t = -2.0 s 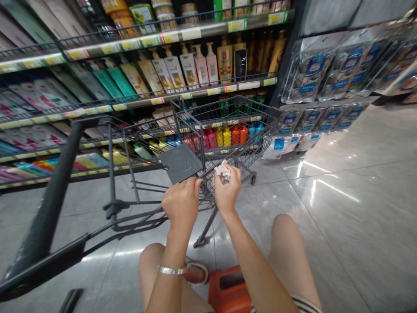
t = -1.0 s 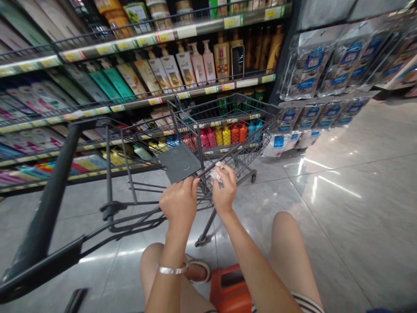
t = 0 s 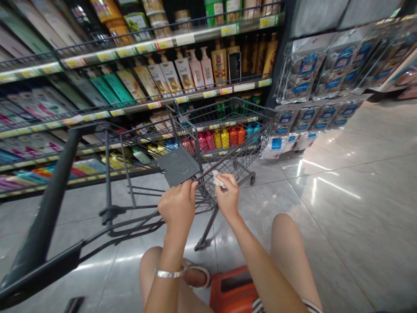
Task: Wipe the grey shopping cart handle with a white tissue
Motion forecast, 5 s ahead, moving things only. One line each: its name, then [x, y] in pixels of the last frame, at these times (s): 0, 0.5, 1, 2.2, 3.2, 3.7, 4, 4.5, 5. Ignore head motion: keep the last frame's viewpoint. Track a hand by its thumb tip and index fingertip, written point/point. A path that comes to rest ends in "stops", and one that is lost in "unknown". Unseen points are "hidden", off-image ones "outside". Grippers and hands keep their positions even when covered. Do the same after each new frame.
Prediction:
crumpled white tissue: [218, 179] [207, 187] [213, 187] [192, 200] [223, 193] [218, 193] [211, 195] [212, 188] [210, 191]
left hand: [195, 183]/[189, 188] [195, 183]/[190, 188] [187, 194]/[180, 190] [177, 201]/[177, 193] [182, 200]/[180, 189] [181, 200]/[180, 188] stops
right hand: [220, 186]/[214, 177] [206, 189]/[201, 183] [216, 192]/[212, 183] [192, 203]/[187, 197] [224, 194]/[226, 188] [214, 194]/[217, 187] [210, 195]/[212, 190] [210, 192]/[209, 183] [209, 192]/[207, 184]

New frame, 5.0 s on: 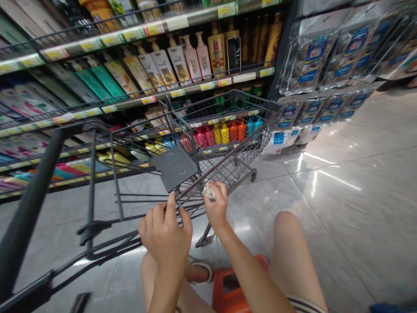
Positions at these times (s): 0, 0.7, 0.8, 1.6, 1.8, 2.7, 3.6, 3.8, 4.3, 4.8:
crumpled white tissue: [209, 192] [228, 187] [229, 182] [221, 181] [223, 183] [226, 178] [235, 190] [238, 185] [231, 180] [229, 182]
left hand: [179, 208]/[174, 193] [189, 202]/[181, 186] [193, 198]/[187, 184] [203, 184]/[194, 179] stops
right hand: [209, 193]/[206, 184] [227, 190]/[223, 182] [227, 186]/[226, 178] [221, 184]/[216, 177] [222, 186]/[219, 177] [227, 180]/[223, 174] [234, 187]/[233, 188] [236, 183]/[236, 183] [229, 179]/[231, 178] [228, 183]/[228, 178]

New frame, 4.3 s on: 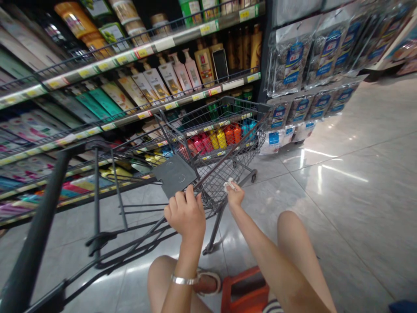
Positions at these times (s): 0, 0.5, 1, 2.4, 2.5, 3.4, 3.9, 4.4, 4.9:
crumpled white tissue: [229, 184] [227, 187] [230, 189] [223, 200] [233, 199] [223, 200] [219, 202] [215, 206] [222, 211]
left hand: [200, 192]/[191, 188] [199, 193]/[190, 188] [201, 192]/[190, 188] [196, 196]/[189, 190] [196, 197]/[189, 190] [198, 195]/[188, 190] [197, 196]/[189, 190] [196, 196]/[188, 190] [203, 234]/[206, 222]
right hand: [227, 184]/[229, 182] [225, 188]/[226, 183] [229, 191]/[229, 188] [226, 199]/[225, 198] [232, 198]/[231, 196] [220, 199]/[220, 197] [216, 199]/[215, 197] [214, 204]/[213, 203] [222, 212]/[219, 207]

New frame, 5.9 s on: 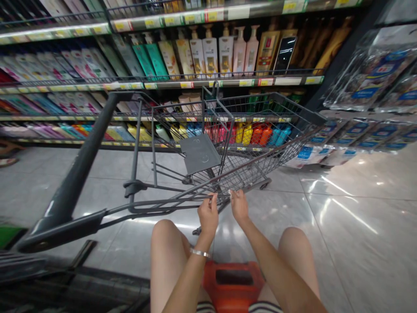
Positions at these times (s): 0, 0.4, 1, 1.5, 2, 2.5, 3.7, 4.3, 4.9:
crumpled white tissue: [231, 193] [232, 195] [229, 202] [222, 198] [233, 200] [224, 203] [220, 204] [228, 204] [233, 192]
left hand: [216, 195]/[217, 195] [218, 195]/[220, 194] [218, 196]/[220, 195] [207, 198]/[210, 193] [208, 197]/[212, 195] [208, 198]/[212, 195] [207, 199]/[210, 195] [204, 198]/[206, 194] [213, 196]/[211, 194]
right hand: [233, 198]/[228, 191] [232, 196]/[230, 191] [229, 200]/[227, 197] [222, 203]/[220, 192] [232, 199]/[233, 198] [223, 197]/[225, 202] [220, 202]/[220, 202] [228, 204]/[229, 205] [230, 193]/[230, 190]

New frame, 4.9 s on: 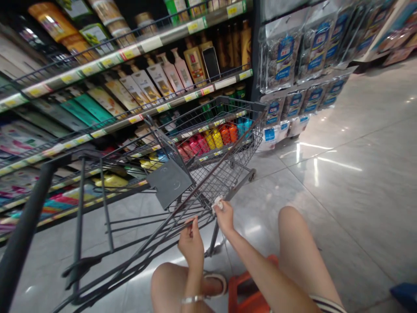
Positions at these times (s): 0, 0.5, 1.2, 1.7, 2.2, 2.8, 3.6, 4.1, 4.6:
crumpled white tissue: [217, 204] [206, 215] [218, 205] [229, 201] [227, 199] [218, 205] [222, 205] [230, 198] [226, 197]
left hand: [194, 221]/[194, 219] [193, 223]/[192, 221] [193, 231]/[194, 228] [191, 233]/[190, 230] [207, 226]/[199, 214] [200, 209]/[204, 208] [193, 224]/[197, 221] stops
right hand: [215, 206]/[214, 204] [204, 219]/[203, 213] [218, 212]/[219, 199] [228, 204]/[228, 201] [225, 194]/[225, 198] [216, 203]/[216, 203] [225, 207]/[220, 203] [234, 200]/[232, 195] [228, 198]/[227, 195]

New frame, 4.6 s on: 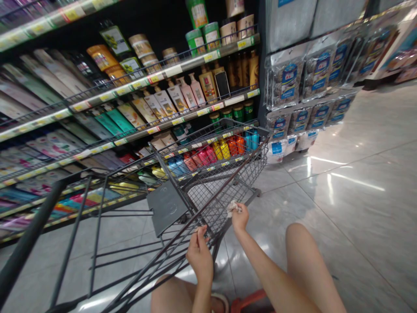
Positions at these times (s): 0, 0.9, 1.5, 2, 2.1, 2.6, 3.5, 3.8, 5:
crumpled white tissue: [233, 208] [231, 209] [232, 214] [240, 203] [237, 202] [235, 205] [233, 209] [236, 213] [231, 211]
left hand: [200, 230]/[204, 228] [200, 231]/[204, 229] [208, 245]/[200, 238] [225, 230]/[222, 214] [227, 227]/[222, 211] stops
right hand: [235, 209]/[234, 205] [228, 210]/[230, 207] [234, 214]/[234, 212] [241, 203]/[243, 200] [238, 201]/[240, 199] [237, 206]/[237, 203] [233, 212]/[230, 207] [236, 217]/[237, 218] [232, 209]/[233, 210]

